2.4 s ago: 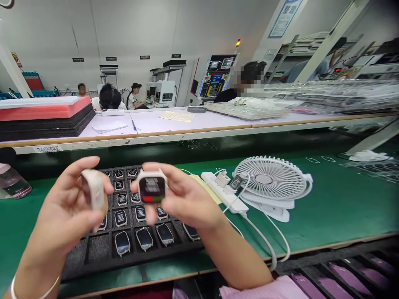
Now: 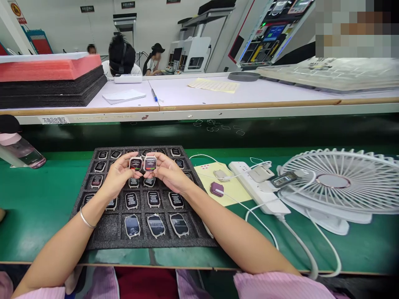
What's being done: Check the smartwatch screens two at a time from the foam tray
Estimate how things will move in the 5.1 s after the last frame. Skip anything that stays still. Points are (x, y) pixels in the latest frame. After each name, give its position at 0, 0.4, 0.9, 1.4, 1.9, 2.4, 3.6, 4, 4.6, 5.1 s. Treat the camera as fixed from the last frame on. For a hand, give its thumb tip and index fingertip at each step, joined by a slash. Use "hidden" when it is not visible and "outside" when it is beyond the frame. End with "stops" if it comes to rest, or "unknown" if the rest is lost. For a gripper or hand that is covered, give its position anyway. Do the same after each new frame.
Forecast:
silver square smartwatch: (135, 164) (134, 163) (134, 163) (138, 166) (137, 166) (135, 158) (132, 126) (131, 184) (133, 185) (135, 180)
silver square smartwatch: (150, 164) (150, 163) (150, 164) (153, 164) (153, 164) (151, 157) (166, 124) (150, 181) (152, 182) (153, 178)
left hand: (139, 172)/(137, 154) (140, 170)/(135, 153) (141, 170)/(135, 154) (139, 169)/(138, 153) (138, 170)/(138, 155) (134, 159)/(136, 144) (152, 143)/(136, 94) (141, 187)/(134, 165) (140, 186)/(136, 169) (139, 184)/(137, 164)
right hand: (151, 172)/(147, 156) (152, 172)/(147, 156) (148, 171)/(146, 156) (150, 169)/(149, 157) (150, 172)/(149, 157) (153, 146)/(148, 147) (167, 144)/(159, 102) (150, 186)/(144, 168) (151, 185)/(146, 171) (152, 183)/(148, 167)

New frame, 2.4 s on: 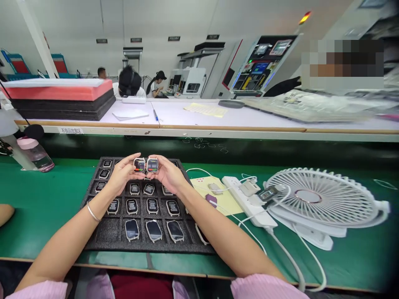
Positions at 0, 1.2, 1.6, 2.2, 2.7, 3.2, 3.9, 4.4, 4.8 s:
silver square smartwatch: (139, 165) (143, 139) (136, 185) (137, 186) (139, 183) (138, 171) (137, 177) (136, 180) (113, 195)
silver square smartwatch: (153, 165) (167, 139) (152, 184) (153, 186) (154, 183) (152, 173) (154, 177) (154, 177) (146, 183)
left hand: (138, 166)/(140, 154) (155, 151)/(146, 118) (144, 188)/(139, 170) (143, 188)/(140, 174) (142, 187)/(141, 170) (137, 173)/(139, 162) (135, 175)/(138, 170) (142, 181)/(138, 173) (117, 206)/(116, 186)
right hand: (155, 156)/(150, 157) (166, 153)/(161, 124) (152, 188)/(147, 174) (152, 188)/(148, 177) (153, 187)/(149, 173) (151, 174)/(150, 165) (150, 176)/(151, 171) (150, 177)/(152, 171) (143, 194)/(142, 173)

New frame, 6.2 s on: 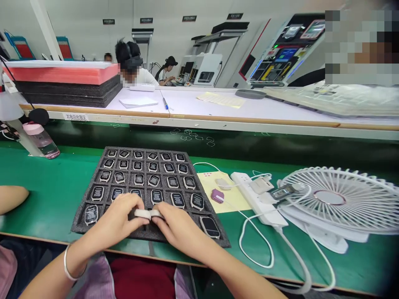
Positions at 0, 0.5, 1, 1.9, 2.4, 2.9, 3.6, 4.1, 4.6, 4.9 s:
silver square smartwatch: (142, 213) (140, 151) (139, 156) (139, 158) (140, 158) stops
silver square smartwatch: (155, 213) (153, 153) (157, 157) stops
left hand: (145, 217)/(141, 214) (148, 154)/(142, 143) (145, 159)/(141, 148) (145, 160)/(142, 150) (145, 161)/(142, 150) (146, 161)/(142, 151) (146, 161)/(143, 150) (148, 160)/(143, 151) (147, 160)/(143, 151) (146, 151)/(142, 148)
right hand: (155, 216)/(154, 218) (157, 154)/(152, 145) (162, 157)/(153, 149) (162, 159)/(152, 151) (161, 159)/(153, 151) (163, 159)/(153, 151) (163, 159)/(153, 151) (163, 159)/(153, 152) (163, 157)/(153, 151) (160, 153)/(155, 151)

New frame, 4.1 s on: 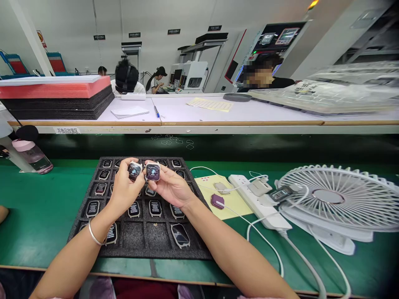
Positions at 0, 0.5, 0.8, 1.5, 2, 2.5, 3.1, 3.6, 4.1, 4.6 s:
left hand: (142, 172)/(136, 162) (141, 171)/(137, 162) (140, 163)/(136, 159) (142, 172)/(139, 162) (142, 173)/(139, 163) (142, 174)/(139, 161) (140, 169)/(141, 163) (141, 171)/(140, 163) (143, 171)/(140, 162) (143, 176)/(141, 161)
right hand: (157, 171)/(147, 163) (156, 169)/(146, 162) (154, 164)/(149, 161) (151, 173)/(149, 162) (151, 175)/(150, 163) (150, 178)/(150, 160) (152, 170)/(152, 164) (152, 174)/(152, 164) (152, 173)/(151, 164) (155, 180)/(151, 164)

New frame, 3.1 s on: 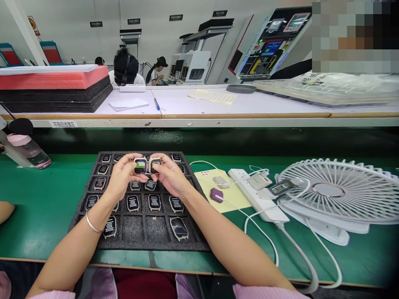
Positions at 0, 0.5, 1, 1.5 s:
right hand: (151, 164)/(152, 159) (151, 168)/(151, 158) (151, 167)/(150, 159) (155, 175)/(151, 158)

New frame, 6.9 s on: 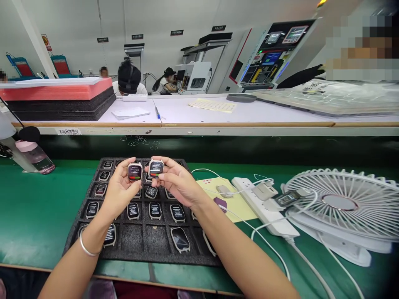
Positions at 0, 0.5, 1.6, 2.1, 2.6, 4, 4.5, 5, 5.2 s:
silver square smartwatch: (135, 172) (136, 171) (133, 172) (139, 171) (138, 173) (132, 85) (127, 78) (138, 151) (137, 164)
silver square smartwatch: (156, 169) (155, 170) (161, 191) hidden hidden (164, 160) (163, 161) stops
left hand: (144, 182)/(135, 159) (141, 180)/(133, 155) (142, 178)/(135, 158) (140, 179)/(138, 160) (137, 175)/(138, 160) (138, 104)/(135, 70) (137, 98)/(130, 51) (145, 164)/(138, 135) (142, 173)/(138, 148)
right hand: (156, 176)/(153, 160) (156, 180)/(152, 161) (164, 216)/(153, 177) unknown

